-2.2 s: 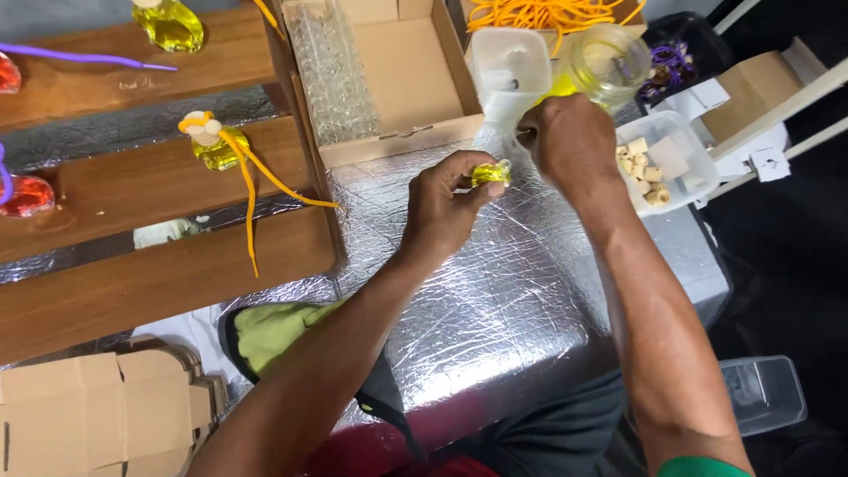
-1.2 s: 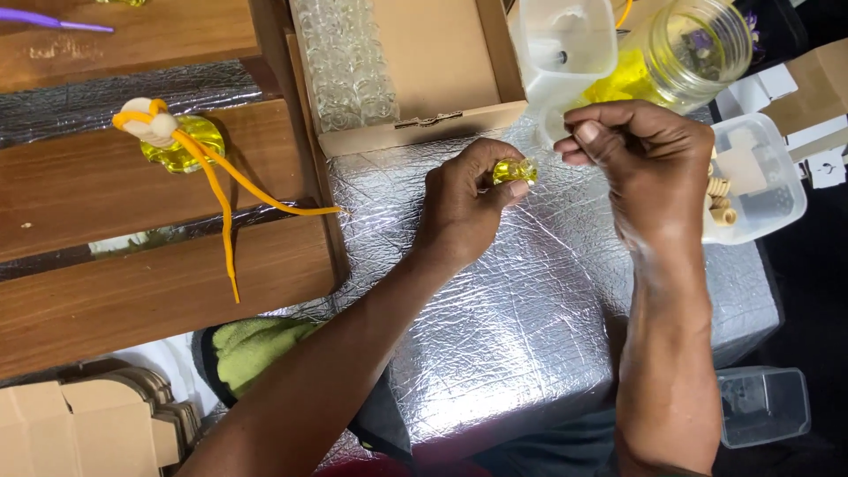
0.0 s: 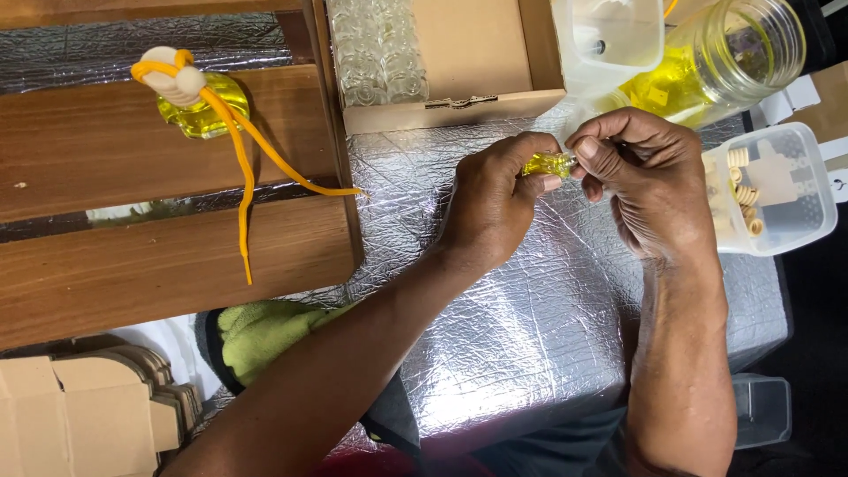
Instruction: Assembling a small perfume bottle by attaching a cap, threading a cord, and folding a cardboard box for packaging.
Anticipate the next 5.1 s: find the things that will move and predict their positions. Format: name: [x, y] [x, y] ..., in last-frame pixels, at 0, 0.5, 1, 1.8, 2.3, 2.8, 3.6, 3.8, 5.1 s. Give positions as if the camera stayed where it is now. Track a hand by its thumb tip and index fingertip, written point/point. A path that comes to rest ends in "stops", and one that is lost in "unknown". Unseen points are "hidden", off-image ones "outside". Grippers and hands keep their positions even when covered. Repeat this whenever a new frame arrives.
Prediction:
small glass bottle of yellow perfume: [547, 164] [549, 163] [546, 172] [545, 146] [539, 148] [578, 222] [569, 202] [542, 184] hidden
tiny clear plastic stopper: [571, 159] [572, 157] [561, 168] [560, 126] [554, 127] hidden hidden hidden hidden
left hand: [557, 181]/[556, 147] [553, 177]/[556, 148] [534, 181]/[546, 148] [549, 155]/[540, 128] [569, 161]/[546, 121] [594, 247]/[598, 223] [571, 228]/[582, 191] [531, 206]/[544, 175] [500, 240]/[527, 232]
right hand: [579, 145]/[578, 139] [577, 146]/[565, 142] [569, 156]/[574, 160] [545, 184]/[565, 103] [555, 160]/[563, 113] [613, 212]/[608, 108] [678, 165]/[637, 89] [667, 157]/[626, 94] [627, 150]/[620, 95]

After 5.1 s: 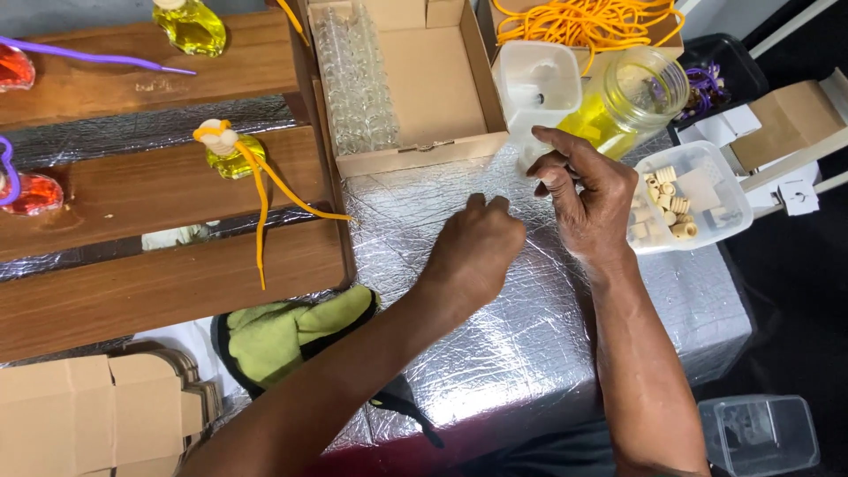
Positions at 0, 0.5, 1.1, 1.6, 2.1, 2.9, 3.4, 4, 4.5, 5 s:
left hand: [475, 257]/[496, 247] [470, 260]/[491, 248] [481, 265]/[502, 251] [480, 264]/[499, 248] [463, 247]/[483, 227] [463, 237]/[480, 218] [496, 263]/[513, 254] [513, 224]/[512, 214] [492, 258]/[492, 237] [479, 236]/[492, 227]

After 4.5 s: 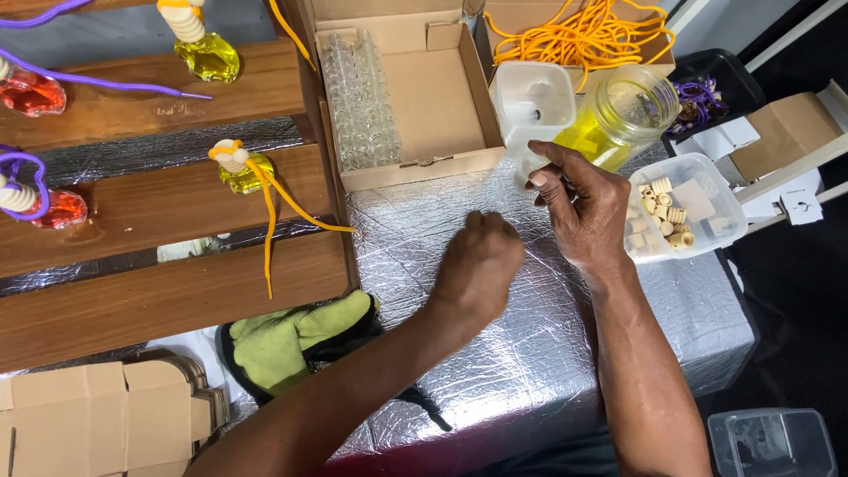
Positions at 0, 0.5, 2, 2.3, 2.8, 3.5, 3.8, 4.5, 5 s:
small glass bottle of yellow perfume: hidden hidden [520, 199] hidden hidden hidden hidden [572, 247] [530, 133]
green and dark grey cloth: [292, 341] [292, 341] [489, 317] [576, 287] [523, 253] [544, 264] [540, 259] [623, 269] [459, 254]
left hand: [492, 268]/[491, 247] [480, 246]/[491, 238] [532, 164]/[552, 161] [555, 218]/[588, 165] [510, 199]/[532, 138] [538, 202]/[554, 180] [565, 208]/[580, 205] [559, 208]/[587, 217] [478, 83]/[545, 100]
right hand: [535, 169]/[534, 144] [535, 170]/[533, 146] [543, 310]/[543, 317] [640, 226]/[638, 194] [575, 264]/[557, 149] [602, 205]/[561, 231] [612, 208]/[580, 224] [694, 224]/[637, 224] [450, 239]/[461, 226]

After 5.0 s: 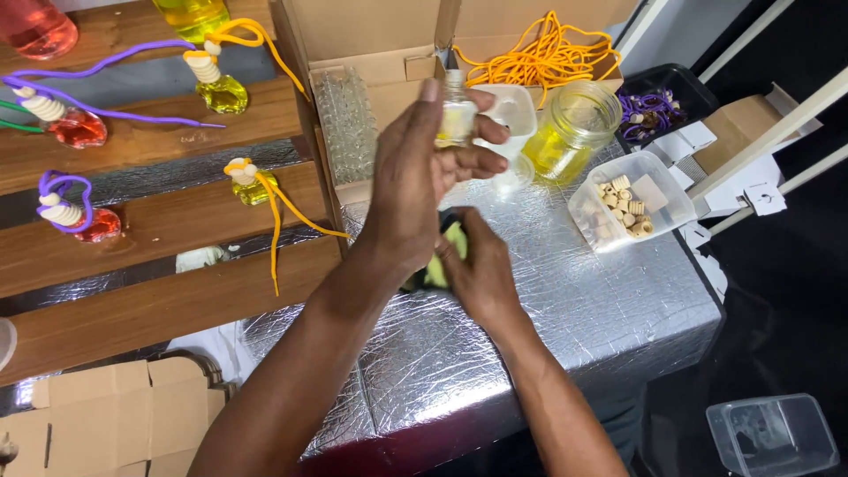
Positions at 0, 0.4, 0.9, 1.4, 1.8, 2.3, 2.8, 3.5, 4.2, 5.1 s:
small glass bottle of yellow perfume: [454, 119] [485, 135] [519, 137] [467, 196] [449, 197] stops
green and dark grey cloth: [445, 252] [360, 255] [290, 339] [261, 344] stops
ribbed wooden cap: hidden hidden hidden hidden hidden hidden hidden hidden [489, 169] [429, 125]
left hand: [431, 94]/[490, 106] [470, 99]/[518, 121] [547, 128]/[555, 129] [487, 200]/[485, 181] [458, 209]/[453, 191] [480, 184]/[461, 192] [409, 210]/[424, 197] [435, 186]/[440, 180] [490, 163]/[498, 153] [418, 116]/[427, 112]
right hand: [433, 233]/[443, 224] [413, 295]/[399, 287] [377, 361]/[355, 361] [481, 264]/[462, 254] [537, 188]/[534, 169] [638, 180]/[630, 174] [651, 189]/[643, 194] [625, 196]/[622, 201] [495, 179]/[489, 127] [465, 52]/[462, 45]

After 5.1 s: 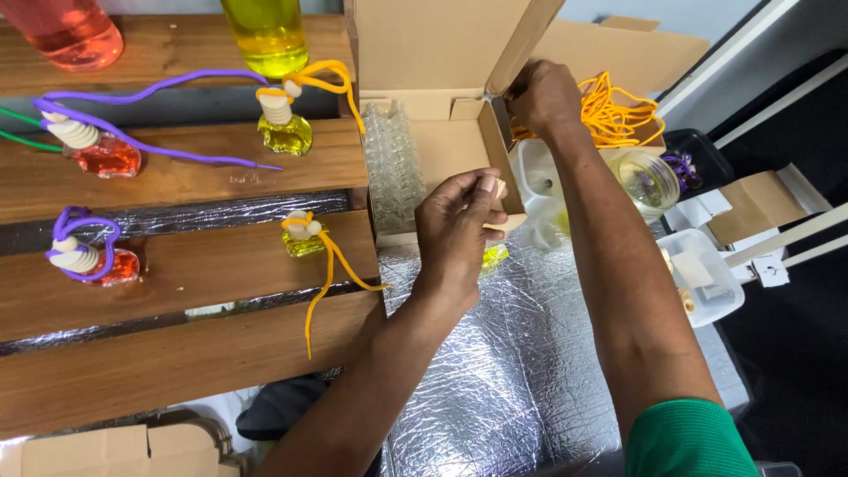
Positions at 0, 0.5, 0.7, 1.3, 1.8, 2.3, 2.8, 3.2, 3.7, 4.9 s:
ribbed wooden cap: [498, 188] [506, 182] [508, 177] [545, 212] [561, 237] [556, 238] [555, 231] [557, 233] [562, 239] [576, 240]
orange cord: hidden hidden [774, 133] [573, 387] [569, 370] [562, 368] [552, 366] [531, 355] [516, 352] [510, 353]
left hand: [491, 179]/[495, 172] [498, 174]/[502, 162] [497, 167]/[506, 158] [542, 208]/[554, 188] [560, 236]/[576, 212] [555, 240]/[571, 218] [552, 237]/[560, 208] [553, 238]/[562, 210] [557, 242]/[570, 221] [574, 253]/[581, 220]
right hand: [515, 101]/[513, 94] outside outside [627, 240]/[620, 236] [599, 253]/[600, 248] [582, 250]/[581, 247] [580, 247]/[572, 237] [573, 243]/[578, 236] [576, 248]/[574, 257] [582, 245]/[583, 249]

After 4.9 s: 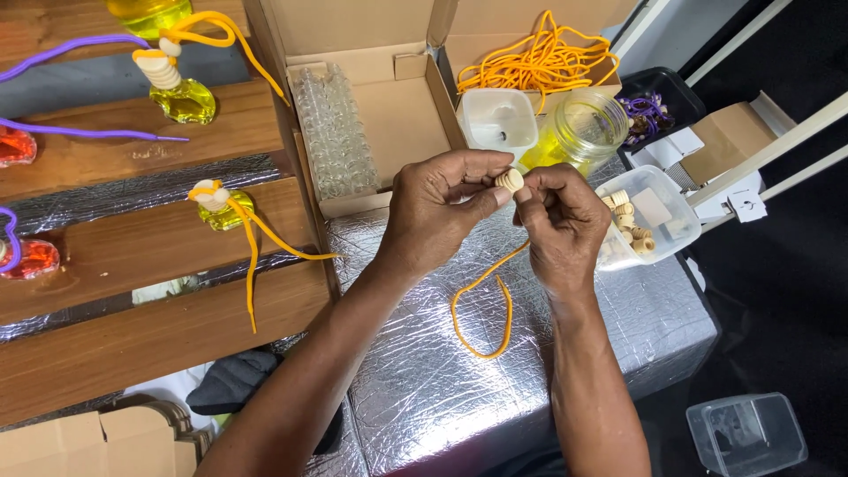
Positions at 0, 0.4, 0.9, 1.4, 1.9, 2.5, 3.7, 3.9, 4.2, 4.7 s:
ribbed wooden cap: [509, 180] [514, 189] [512, 184] [505, 185] [488, 178] [491, 183] [506, 181] stops
left hand: [508, 193]/[512, 158] [524, 210]/[520, 167] [512, 194]/[511, 169] [505, 194]/[508, 169] [495, 194]/[497, 162] [491, 194]/[499, 166] [500, 188]/[508, 160] stops

